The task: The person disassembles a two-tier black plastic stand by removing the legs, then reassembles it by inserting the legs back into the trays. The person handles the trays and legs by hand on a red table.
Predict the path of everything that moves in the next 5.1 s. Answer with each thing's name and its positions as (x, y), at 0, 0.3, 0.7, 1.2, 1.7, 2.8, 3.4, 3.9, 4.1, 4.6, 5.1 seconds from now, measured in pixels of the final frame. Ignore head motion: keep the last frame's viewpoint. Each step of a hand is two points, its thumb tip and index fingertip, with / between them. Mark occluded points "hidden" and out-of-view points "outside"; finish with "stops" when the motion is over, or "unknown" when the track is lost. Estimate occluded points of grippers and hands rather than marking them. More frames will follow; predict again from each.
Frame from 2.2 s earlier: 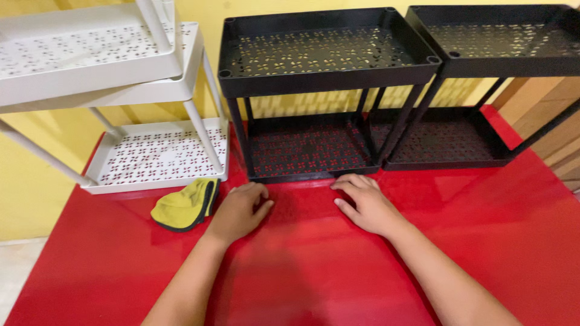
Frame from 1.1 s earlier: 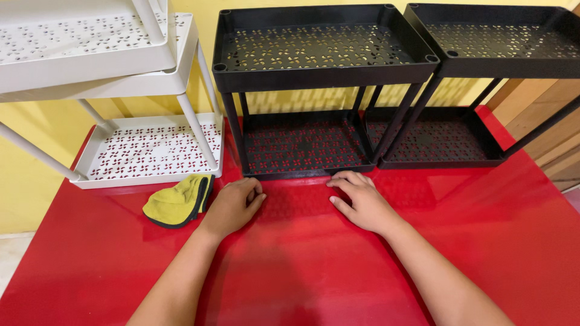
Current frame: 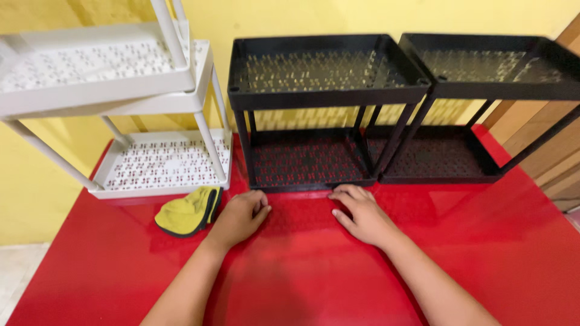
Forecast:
black perforated plastic tray: (321, 72) (321, 72) (321, 72) (319, 71) (320, 83) (321, 93) (320, 96) (318, 104) (307, 115) (301, 125) (304, 122)
black perforated plastic tray: (309, 161) (309, 161) (309, 161) (307, 157) (308, 169) (301, 188) (288, 201) (300, 198) (300, 205) (300, 215) (302, 206)
black plastic tube leg: (393, 140) (393, 140) (393, 140) (393, 140) (393, 140) (393, 140) (393, 140) (393, 140) (393, 140) (393, 140) (393, 203)
black plastic tube leg: (246, 148) (246, 148) (239, 123) (240, 136) hidden hidden hidden hidden hidden (208, 215) (222, 211)
left hand: (268, 208)/(261, 208) (259, 186)/(255, 179) (247, 124)/(231, 113) (246, 118)/(246, 115) (241, 129)/(247, 130) (239, 138)/(242, 140) (239, 140)/(240, 130) (240, 156)/(234, 143) (222, 172)/(220, 167) (172, 190)/(144, 163) (404, 179)/(436, 141)
right hand: (336, 213)/(333, 198) (336, 209)/(333, 188) (367, 137)/(386, 97) (386, 118)/(395, 83) (389, 121)/(397, 96) (283, 149)/(278, 113) (244, 150)/(219, 118) (341, 155)/(337, 119) (352, 178)/(349, 140) (422, 173)/(448, 144) (423, 166)/(415, 160)

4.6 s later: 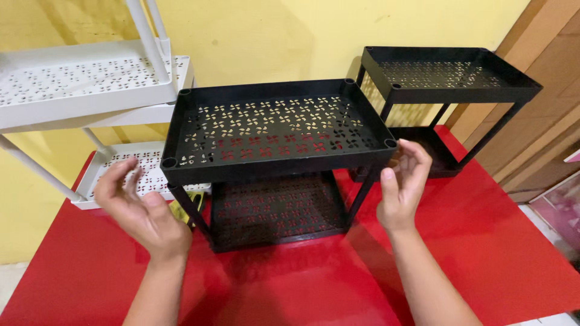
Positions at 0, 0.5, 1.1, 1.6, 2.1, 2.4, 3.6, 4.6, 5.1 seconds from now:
black perforated plastic tray: (275, 129) (279, 126) (284, 131) (283, 131) (324, 137) (307, 145) (287, 124) (290, 144) (288, 147)
black perforated plastic tray: (277, 210) (281, 204) (284, 208) (286, 213) (320, 236) (305, 246) (306, 262) (282, 251) (286, 235)
black plastic tube leg: hidden hidden hidden hidden (399, 196) (382, 213) (347, 231) (291, 264) (229, 262)
black plastic tube leg: (364, 193) (366, 198) (368, 204) (374, 205) (356, 251) (310, 266) (245, 220) hidden hidden
black plastic tube leg: hidden hidden hidden hidden hidden hidden (236, 135) (336, 174) (375, 189)
black plastic tube leg: (191, 214) (204, 210) (205, 213) (203, 212) (225, 160) (218, 145) hidden (364, 151) hidden
left hand: (156, 190)/(129, 168) (368, 173)/(392, 138) (367, 174)/(398, 142) (367, 170)/(381, 143) (337, 211)/(360, 194) (294, 214)/(299, 199) (338, 203)/(348, 171) (267, 230)/(267, 214) (202, 190)/(194, 191)
right hand: (386, 168)/(407, 142) (389, 162)/(382, 157) (392, 170)/(378, 165) (418, 173)/(382, 170) (423, 155)/(413, 148) (407, 174)/(404, 166) (369, 194)/(368, 188) (401, 171)/(405, 164) (404, 150)/(396, 144)

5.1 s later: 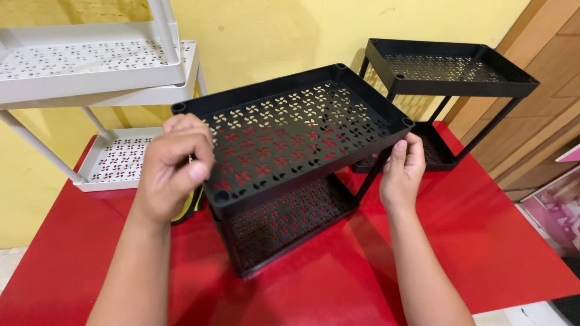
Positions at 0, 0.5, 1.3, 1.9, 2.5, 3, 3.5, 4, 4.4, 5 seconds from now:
black perforated plastic tray: (290, 134) (291, 134) (288, 128) (300, 134) (299, 95) (301, 84) (338, 109) (336, 192) (339, 184) (298, 262)
black perforated plastic tray: (285, 220) (286, 216) (285, 211) (285, 214) (270, 220) (270, 220) (270, 220) (280, 220) (287, 195) (273, 190)
black plastic tube leg: (230, 245) (218, 240) (215, 235) (208, 233) (192, 231) (192, 231) (192, 231) (189, 215) (197, 204) (215, 177)
black plastic tube leg: hidden hidden hidden hidden (201, 152) (201, 152) (201, 152) (202, 125) (223, 92) (226, 129)
black plastic tube leg: (372, 179) (376, 187) (383, 195) (384, 204) (375, 207) stops
black plastic tube leg: hidden hidden hidden hidden (340, 143) (340, 143) (340, 143) (369, 111) (369, 94) (354, 122)
left hand: (206, 171)/(197, 173) (244, 209)/(231, 173) (244, 192)/(225, 174) (233, 196)/(215, 178) (212, 154)/(190, 127) (126, 93)/(152, 74) (166, 178)/(166, 162) (270, 265)/(277, 251) (272, 236)/(275, 225) (144, 230)/(180, 200)
right hand: (402, 141)/(394, 135) (404, 156)/(391, 156) (426, 153)/(394, 162) (379, 119)/(382, 108) (389, 126)/(467, 65) (404, 101)/(430, 78) (428, 143)/(464, 137) (429, 204)/(483, 224) (428, 214)/(470, 235) (409, 277)/(421, 290)

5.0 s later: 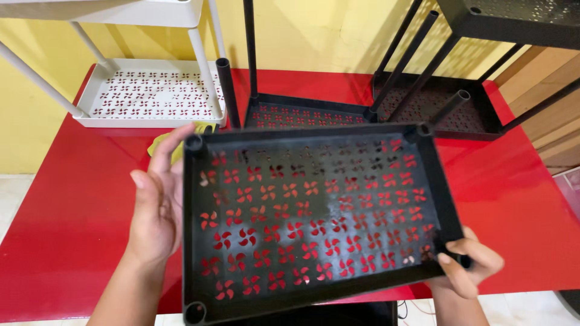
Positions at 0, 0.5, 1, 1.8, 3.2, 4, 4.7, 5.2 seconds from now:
black perforated plastic tray: (319, 217) (305, 227) stops
black perforated plastic tray: (310, 118) (310, 118) (310, 118) (306, 136) (313, 137) (315, 143) stops
black plastic tube leg: (229, 95) (229, 95) (229, 95) (242, 120) (234, 115) (232, 110) (229, 108) (240, 109)
black plastic tube leg: (446, 111) (446, 111) (446, 111) (416, 123) (425, 126) (426, 138) stops
left hand: (149, 165)/(190, 135) (225, 195)/(225, 176) (239, 177)/(228, 154) (257, 167)/(259, 156) (244, 117)/(252, 139) (244, 101)/(250, 130) (240, 102)/(251, 125) (267, 117)/(252, 141)
right hand: (434, 245)/(445, 259) (369, 273)/(392, 253) (408, 195)/(413, 189) (264, 172)/(264, 168) (267, 171)/(262, 166) (263, 167)/(265, 167) (265, 166)/(267, 165) (260, 169)/(271, 170)

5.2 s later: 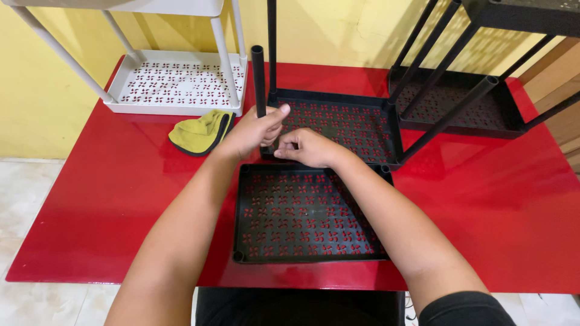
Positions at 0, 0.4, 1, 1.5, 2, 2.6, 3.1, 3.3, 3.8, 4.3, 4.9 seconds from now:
black plastic tube leg: (260, 95) (251, 97) (261, 88) (247, 92) (264, 99) (269, 104) (266, 103) (266, 103) (273, 96) (270, 104) (270, 100)
black plastic tube leg: (447, 120) (447, 120) (445, 121) (445, 120) (449, 120) (455, 115) (461, 120) (460, 120) (463, 123) (457, 120) (460, 119)
left hand: (285, 105)/(270, 128) (257, 93)/(267, 112) (280, 97)/(268, 122) (257, 89)/(267, 112) (260, 128)/(259, 117) (271, 163)/(269, 147) (271, 162)/(269, 149) (273, 164)/(267, 150) (272, 163)/(267, 149) (269, 159)/(273, 143) (269, 158)/(271, 145)
right hand: (276, 157)/(287, 159) (281, 154)/(283, 153) (276, 157)/(288, 158) (281, 155)/(280, 153) (276, 151)/(275, 136) (245, 110)/(268, 131) (248, 97)/(258, 122) (257, 84)/(272, 117) (264, 77)/(267, 112) (249, 106)/(259, 131) (246, 113)/(255, 127)

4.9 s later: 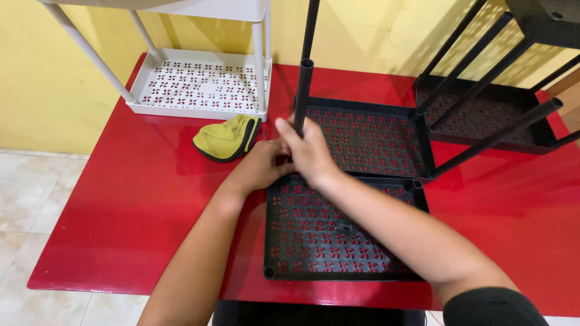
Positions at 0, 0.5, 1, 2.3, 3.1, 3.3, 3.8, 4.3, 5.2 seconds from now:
black plastic tube leg: (301, 110) (303, 109) (325, 110) (267, 120) (282, 144) (282, 144) (278, 157) stops
black plastic tube leg: (310, 36) (310, 36) (310, 36) (308, 52) (308, 60) stops
black plastic tube leg: (495, 138) (494, 138) (496, 144) (490, 145) (504, 140) (504, 142) (506, 151) (505, 155) (501, 157)
left hand: (295, 168)/(297, 154) (297, 172)/(297, 157) (301, 174)/(300, 160) (276, 120)/(267, 117) (302, 121)/(296, 116) (299, 124)/(295, 115) (298, 124)/(294, 121) stops
right hand: (278, 123)/(286, 137) (278, 125)/(301, 140) (324, 123)/(329, 124) (296, 81)/(306, 54) (316, 67)/(297, 85) (299, 75)/(298, 95) (288, 79)/(302, 100) (287, 88)/(293, 100) (284, 90)/(301, 100)

